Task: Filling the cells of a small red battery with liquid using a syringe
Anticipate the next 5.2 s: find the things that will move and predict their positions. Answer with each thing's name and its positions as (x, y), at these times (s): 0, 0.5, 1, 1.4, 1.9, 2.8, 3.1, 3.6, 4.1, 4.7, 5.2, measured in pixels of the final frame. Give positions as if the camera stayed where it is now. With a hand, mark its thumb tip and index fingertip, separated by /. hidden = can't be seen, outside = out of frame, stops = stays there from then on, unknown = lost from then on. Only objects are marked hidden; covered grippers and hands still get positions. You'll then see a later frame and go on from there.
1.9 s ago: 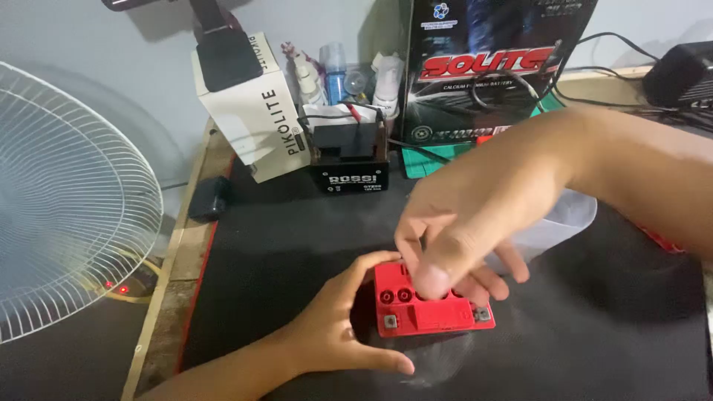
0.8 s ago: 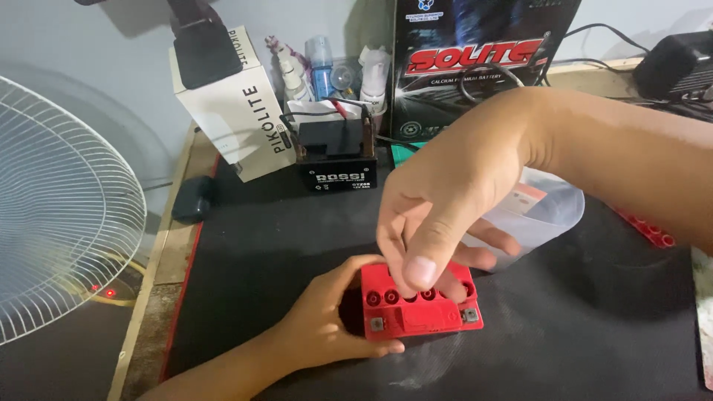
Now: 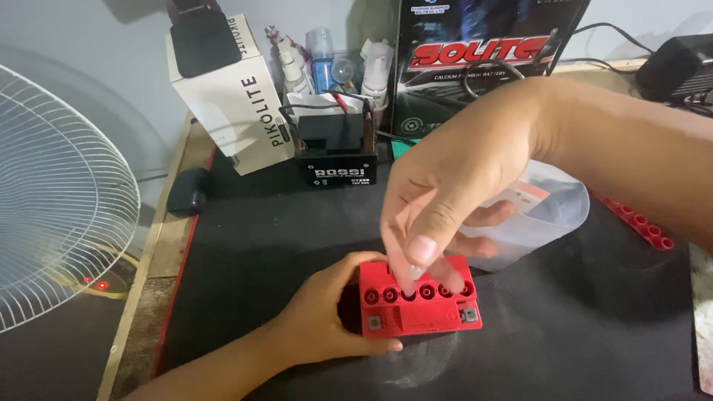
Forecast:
clear plastic syringe with blue needle hub: (414, 274) (410, 278) (422, 281) hidden hidden (405, 288) (411, 287) (421, 285) (431, 291) (432, 295) (524, 206)
left hand: (397, 351)/(390, 264) (397, 352)/(390, 264) (398, 350)/(386, 263) (399, 351)/(392, 265) (398, 351)/(395, 269) (394, 349)/(390, 276) (367, 365)/(384, 271) (369, 362)/(376, 269) (387, 354)/(382, 269) (385, 355)/(381, 270) (390, 363)/(386, 264)
right hand: (419, 264)/(415, 288) (405, 265)/(417, 287) (428, 275)/(418, 300) (443, 284)/(429, 296) (424, 287)/(423, 292) (397, 285)/(415, 280) (398, 291)/(421, 294) (439, 299)/(432, 286) (426, 306)/(483, 289) (425, 310)/(456, 297) (539, 210)/(532, 188)

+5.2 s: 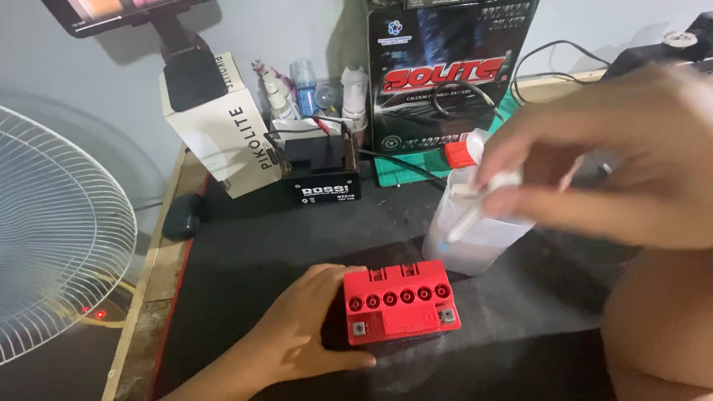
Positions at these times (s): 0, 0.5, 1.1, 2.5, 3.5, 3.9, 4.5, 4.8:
clear plastic syringe with blue needle hub: (475, 209) (547, 136) (538, 153) (493, 191) (510, 187) (494, 185) stops
left hand: (375, 366)/(369, 273) (372, 362)/(364, 269) (371, 361)/(364, 277) (403, 374)/(390, 295) (517, 311)/(509, 193) (505, 307)/(498, 198) (500, 305)/(495, 201) (498, 303)/(492, 204)
right hand: (487, 212)/(481, 193) (569, 109)/(563, 106) (541, 141)/(549, 120) (514, 167)/(499, 167) (506, 173)/(512, 181) (504, 181)/(500, 182) (498, 197)/(494, 183) (504, 199)/(488, 173)

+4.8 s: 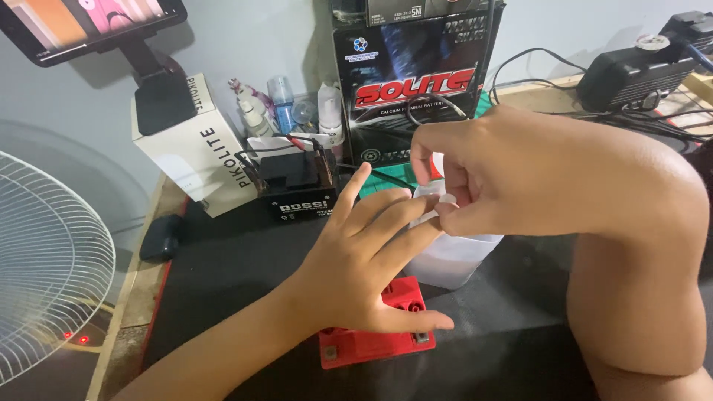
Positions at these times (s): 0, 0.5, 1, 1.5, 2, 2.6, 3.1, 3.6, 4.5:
left hand: (456, 323)/(446, 221) (462, 313)/(446, 213) (451, 293)/(432, 216) (452, 284)/(433, 195) (470, 286)/(451, 203) (480, 274)/(464, 203) (469, 253)/(458, 196) (468, 258)/(462, 194) (480, 290)/(469, 205)
right hand: (458, 216)/(444, 189) (451, 210)/(451, 184) (441, 207)/(426, 167) (434, 201)/(430, 164) (449, 183)/(441, 148) (462, 185)/(485, 133) (457, 162)/(473, 112) (464, 153)/(467, 81) (492, 162)/(458, 150)

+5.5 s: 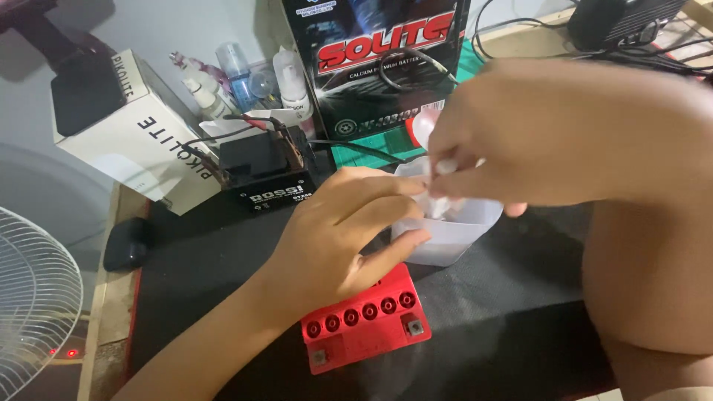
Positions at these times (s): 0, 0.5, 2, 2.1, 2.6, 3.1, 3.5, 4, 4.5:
clear plastic syringe with blue needle hub: (441, 195) (449, 195) (438, 183) (438, 182) (438, 173) (438, 177) (435, 167) (428, 162) (428, 179)
left hand: (428, 233)/(416, 213) (429, 233)/(418, 208) (460, 237)/(457, 195) (454, 237)/(457, 195) (458, 248)/(454, 187) (462, 252)/(459, 176) (463, 251)/(456, 169) (406, 191)/(415, 133) (425, 202)/(426, 184)
right hand: (439, 179)/(508, 201) (450, 182)/(501, 215) (455, 154)/(473, 164) (456, 152)/(467, 159) (456, 132)/(431, 133) (448, 133)/(430, 127) (444, 113)/(418, 106) (440, 122)/(421, 114) (436, 146)/(389, 157)

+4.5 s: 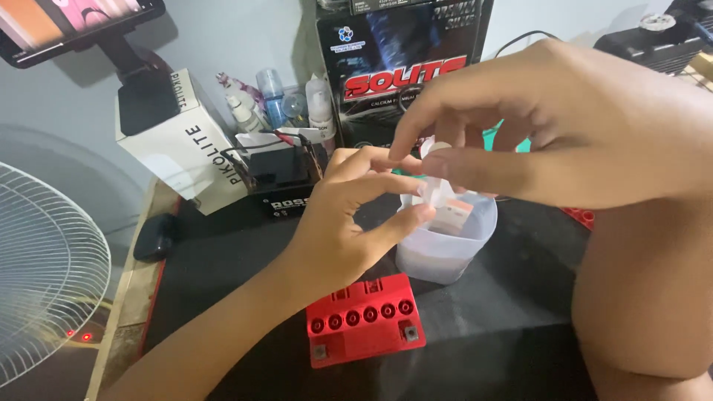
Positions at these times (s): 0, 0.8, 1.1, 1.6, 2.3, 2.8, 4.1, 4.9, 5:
clear plastic syringe with blue needle hub: (430, 192) (466, 215) (541, 203) (564, 178) (518, 216) (369, 299) (333, 295) (335, 288) (330, 289)
left hand: (427, 213)/(429, 198) (460, 237)/(452, 215) (399, 238)/(390, 197) (290, 272)/(346, 263) (340, 369)/(338, 281) (342, 390)/(334, 294) (342, 371)/(337, 282) (333, 378)/(332, 270) (336, 391)/(322, 266)
right hand: (435, 162)/(398, 169) (516, 223)/(451, 247) (659, 209)/(503, 209) (649, 110)/(546, 174) (573, 169)/(569, 170) (370, 256)/(371, 319) (327, 261)/(345, 312) (346, 242)/(336, 267) (341, 244)/(330, 265)

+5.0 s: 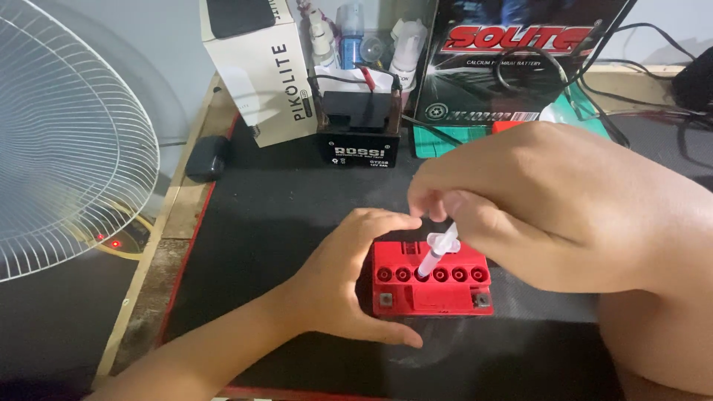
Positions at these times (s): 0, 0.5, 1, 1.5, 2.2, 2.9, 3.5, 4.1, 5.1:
clear plastic syringe with blue needle hub: (441, 246) (437, 245) (433, 247) (431, 247) (425, 258) (430, 230) (427, 250) (423, 268) hidden
left hand: (413, 349)/(415, 223) (424, 270)/(428, 262) (421, 269)/(420, 265) (421, 268)/(420, 262) (420, 270)/(419, 266) (418, 268)/(427, 256) (387, 261)/(410, 240) (417, 360)/(429, 238) (429, 327)/(419, 247)
right hand: (473, 200)/(439, 222) (455, 207)/(411, 216) (446, 200)/(451, 223) (436, 199)/(492, 227) (420, 209)/(485, 240) (414, 223)/(478, 235) (417, 224)/(467, 254) (443, 220)/(474, 249) (442, 248)/(442, 253)

